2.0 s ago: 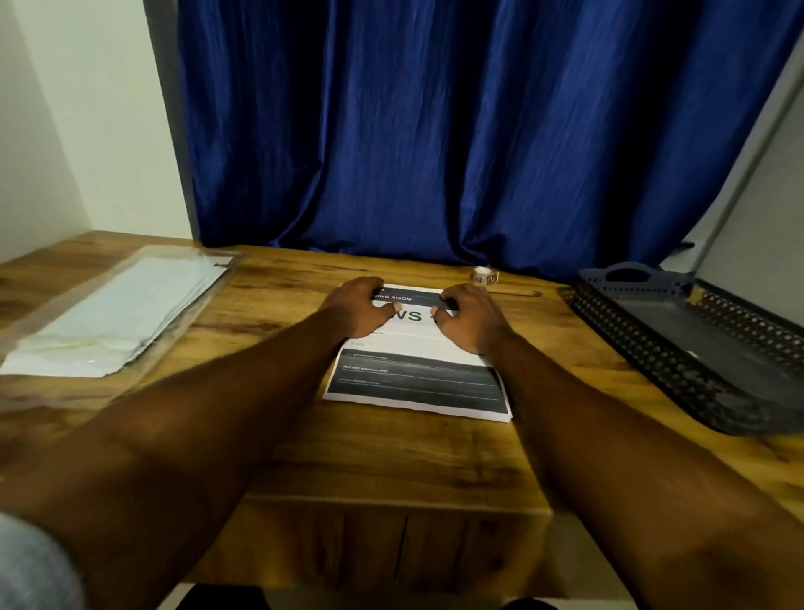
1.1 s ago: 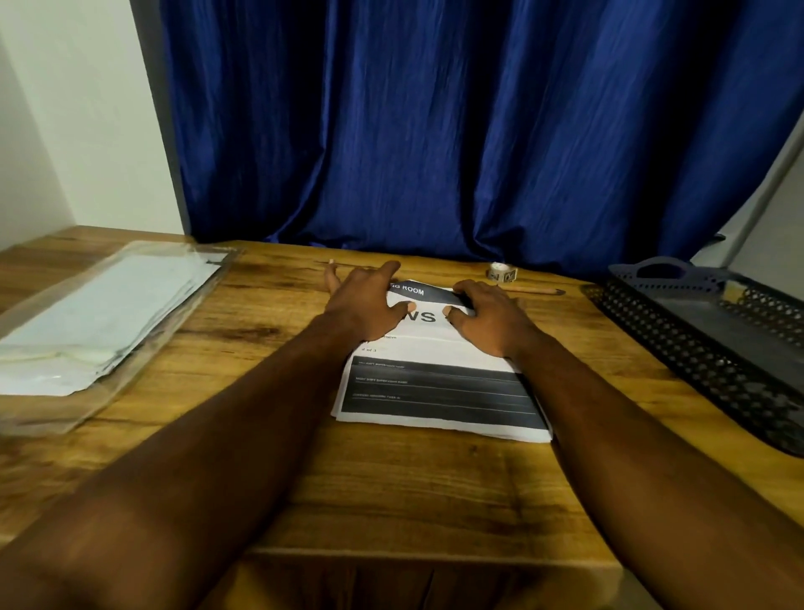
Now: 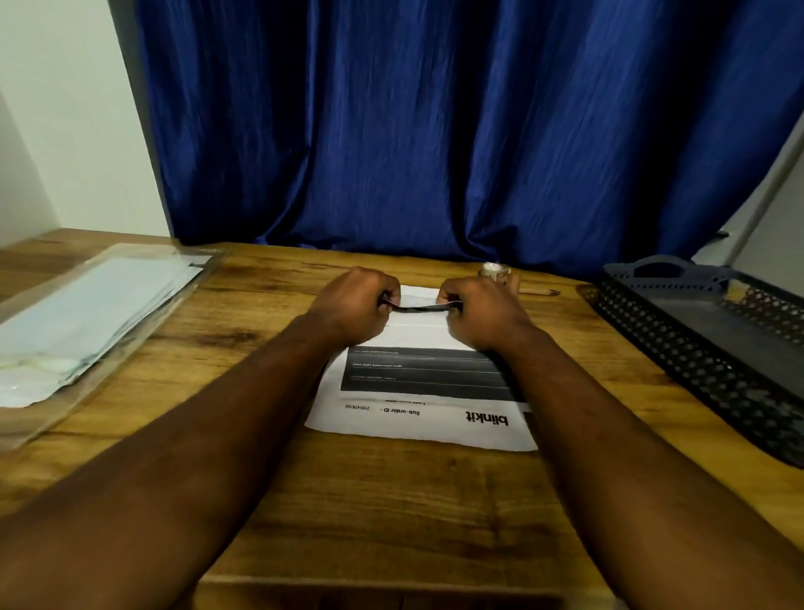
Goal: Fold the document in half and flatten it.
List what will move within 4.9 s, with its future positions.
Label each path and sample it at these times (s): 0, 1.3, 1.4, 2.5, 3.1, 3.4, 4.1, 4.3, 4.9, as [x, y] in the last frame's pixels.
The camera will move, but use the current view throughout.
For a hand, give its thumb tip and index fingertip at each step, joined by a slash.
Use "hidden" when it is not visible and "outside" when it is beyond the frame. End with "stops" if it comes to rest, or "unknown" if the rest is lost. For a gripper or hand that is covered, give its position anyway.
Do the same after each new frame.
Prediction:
black-and-white printed document: [425, 333] [422, 326] [420, 324] [403, 321] [425, 316] [423, 305] [411, 303] [404, 301] [425, 304]
left hand: [385, 305]/[397, 306] [393, 292]/[394, 265] [399, 282]/[395, 270] [397, 314]/[393, 310] [392, 311]/[396, 268] [380, 282]/[398, 270] [391, 303]/[392, 318] [392, 308]/[391, 312] [396, 317]/[394, 306]
right hand: [457, 311]/[443, 309] [440, 306]/[467, 246] [439, 311]/[459, 255] [413, 311]/[409, 292] [460, 306]/[483, 277] [443, 310]/[465, 247] [431, 307]/[428, 285] [412, 316]/[412, 294] [447, 312]/[463, 294]

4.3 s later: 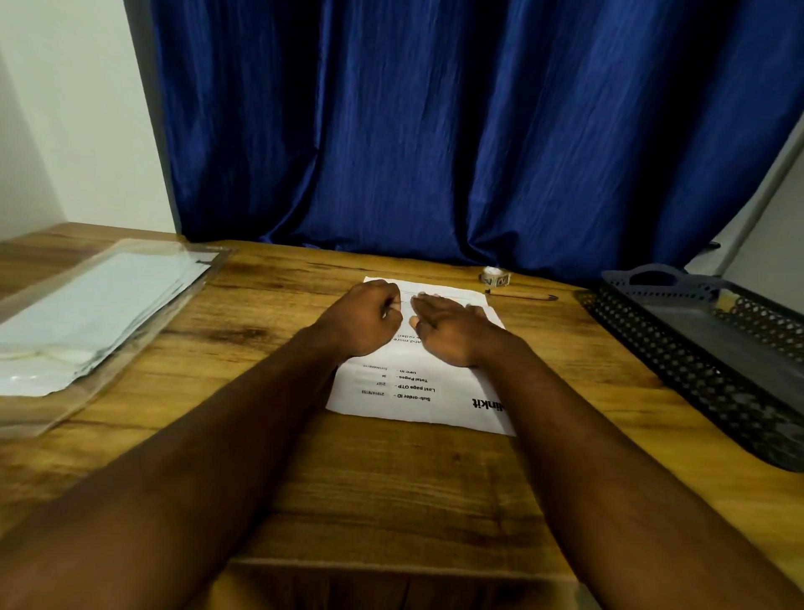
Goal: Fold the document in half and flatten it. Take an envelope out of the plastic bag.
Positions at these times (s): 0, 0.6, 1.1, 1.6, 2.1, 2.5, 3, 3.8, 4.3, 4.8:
black-and-white printed document: [408, 302] [431, 306] [418, 304] [404, 296] [399, 296] [402, 311] stops
white envelope: hidden hidden hidden hidden hidden hidden hidden [232, 307] [236, 267] [336, 231]
clear plastic bag of envelopes: [97, 318] [97, 318] [59, 320] [206, 294] [255, 294] [232, 299] [223, 298] [222, 296] [224, 310] [227, 323]
left hand: [395, 309]/[395, 313] [400, 318]/[398, 307] [263, 292]/[193, 291] [317, 265]/[287, 279] [314, 291]/[299, 285] [257, 345]/[274, 312] [255, 289]/[258, 296] [254, 288]/[257, 296] unknown
right hand: [415, 316]/[415, 296] [449, 314]/[464, 296] [436, 314]/[449, 283] [390, 319]/[394, 286] [349, 313]/[350, 275] [288, 313]/[280, 280] [255, 327]/[249, 317] [263, 304]/[256, 287] [307, 203]/[298, 202] [464, 211]/[454, 208]

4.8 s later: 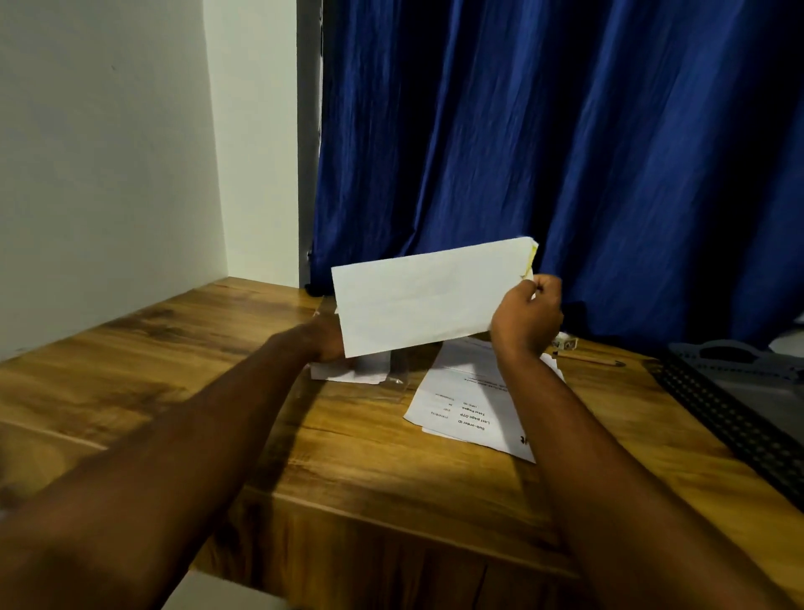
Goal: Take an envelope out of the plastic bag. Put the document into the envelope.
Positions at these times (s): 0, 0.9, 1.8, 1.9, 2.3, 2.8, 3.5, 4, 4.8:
black-and-white printed document: [475, 357] [475, 357] hidden hidden hidden hidden [526, 347] [529, 333] [547, 330]
white envelope: [433, 296] [464, 318] [449, 337] [449, 338] [458, 343] [450, 349] [426, 341] [426, 339] [419, 341]
clear plastic bag of envelopes: [356, 357] [355, 328] stops
left hand: [355, 358]/[348, 347] [476, 322]/[451, 275] [481, 366]/[483, 301] [482, 366]/[484, 301] [502, 376]/[503, 307] [492, 380]/[499, 320] [469, 367]/[468, 309] [470, 363]/[469, 304] [465, 365]/[462, 309]
right hand: [536, 286]/[527, 283] [535, 331]/[528, 317] [518, 332]/[510, 330] [520, 335]/[512, 331] [511, 343]/[509, 331] [502, 366]/[502, 350] [500, 372]/[515, 349] [505, 364]/[519, 345] [549, 347]/[544, 337]

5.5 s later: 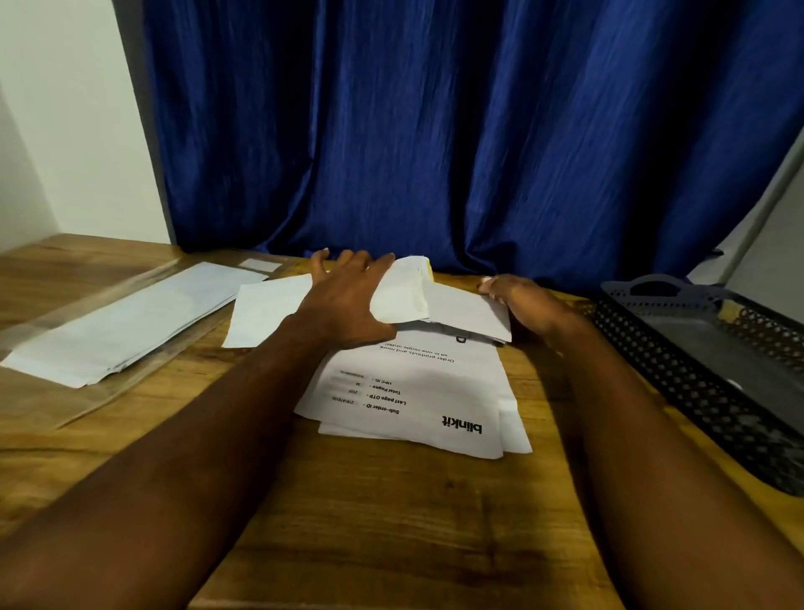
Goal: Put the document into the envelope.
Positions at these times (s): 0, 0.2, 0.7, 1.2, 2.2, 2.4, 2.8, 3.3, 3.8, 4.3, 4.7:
white envelope: [333, 303] [339, 304] [341, 305] [346, 308] [349, 332] [348, 332] [348, 332] [348, 333] [349, 331] [346, 327] [345, 322]
left hand: [397, 328]/[389, 253] [404, 330]/[395, 252] [409, 332]/[399, 253] [414, 336]/[407, 256] [440, 336]/[435, 324] [438, 336]/[435, 300] [438, 332]/[445, 315] [441, 345]/[441, 332] [444, 348]/[445, 338] [426, 348]/[419, 327] [414, 340]/[422, 322]
right hand: [483, 287]/[481, 296] [488, 283]/[484, 267] [454, 279]/[472, 269] [439, 287]/[448, 266] [448, 313]/[452, 292] [441, 321]/[446, 289] [448, 339]/[448, 312] [453, 357]/[447, 333] [450, 344]/[447, 315] [449, 351]/[450, 331] [447, 346]/[446, 328]

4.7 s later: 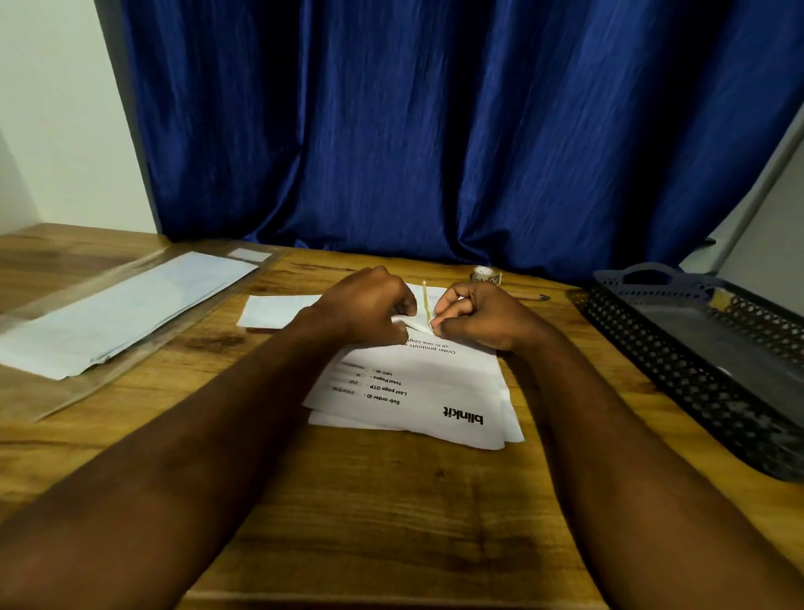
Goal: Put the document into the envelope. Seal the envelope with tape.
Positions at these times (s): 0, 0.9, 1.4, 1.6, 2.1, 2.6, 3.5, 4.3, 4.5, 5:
white envelope: [335, 312] [353, 309] [358, 328] stops
small printed tape roll: [485, 277] [485, 277] [485, 277] [485, 277] [485, 272] [480, 272] [422, 285] [410, 279] [415, 281] [440, 268]
small printed piece of tape: hidden hidden hidden hidden hidden hidden hidden [442, 269] [418, 299] [430, 280]
left hand: [405, 329]/[414, 312] [383, 271]/[400, 258] [438, 317]/[432, 307] [446, 340]/[435, 312] [454, 327]/[439, 314] [445, 322]/[436, 309] [416, 295]/[417, 273] [411, 285]/[409, 270] [417, 285]/[419, 265] [426, 301]/[414, 259]
right hand: [439, 335]/[438, 317] [451, 306]/[450, 302] [454, 320]/[444, 312] [450, 321]/[444, 314] [482, 286]/[481, 265] [489, 283]/[488, 276] [449, 275]/[448, 258] [455, 270]/[451, 271] [429, 298]/[427, 295] [445, 279]/[441, 280]

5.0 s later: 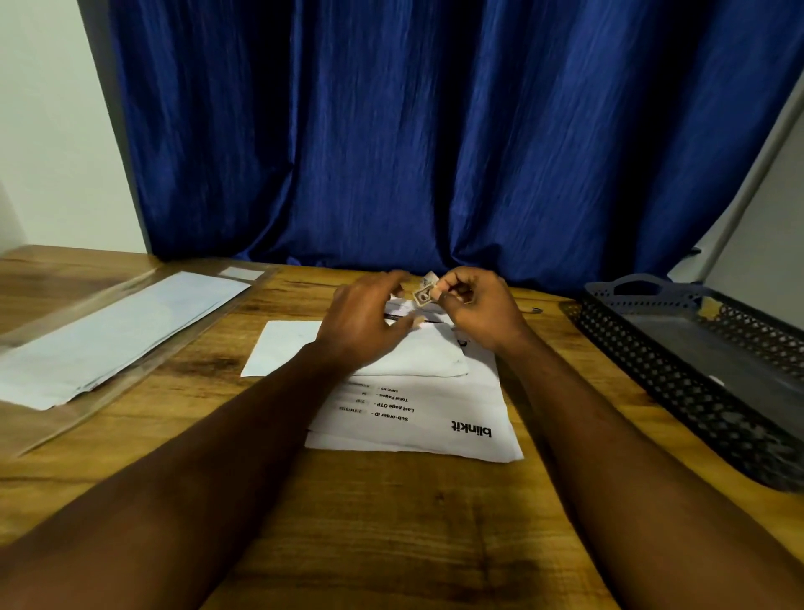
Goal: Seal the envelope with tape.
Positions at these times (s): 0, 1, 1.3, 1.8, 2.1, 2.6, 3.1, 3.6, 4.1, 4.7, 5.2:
white envelope: [357, 347] [357, 345] [346, 343] [344, 341] [345, 342] [345, 341] [343, 339] [345, 338] [343, 338] [354, 325] [401, 240]
small printed tape roll: [433, 284] [463, 296] hidden hidden hidden hidden hidden [458, 286] [458, 286] hidden hidden
small printed piece of tape: [425, 296] [450, 279] [442, 300] [443, 323] [438, 324] [437, 321] [435, 318] [436, 314] [433, 312] [442, 302] [481, 266]
left hand: [420, 317]/[407, 276] [437, 334]/[426, 303] [415, 313]/[415, 301] [418, 307]/[419, 307] [431, 318]/[423, 303] [437, 318]/[424, 298] [433, 317]/[419, 304] [435, 318]/[420, 303] [431, 306]/[417, 304] [429, 309]/[412, 280] [416, 260]/[376, 307]
right hand: [439, 295]/[435, 295] [464, 281]/[461, 282] [455, 297]/[453, 298] [454, 319]/[451, 319] [447, 317]/[442, 315] [444, 311]/[441, 311] [436, 314]/[441, 305] [434, 308]/[440, 316] [430, 304]/[439, 321] [442, 295]/[437, 305] [484, 263]/[478, 268]

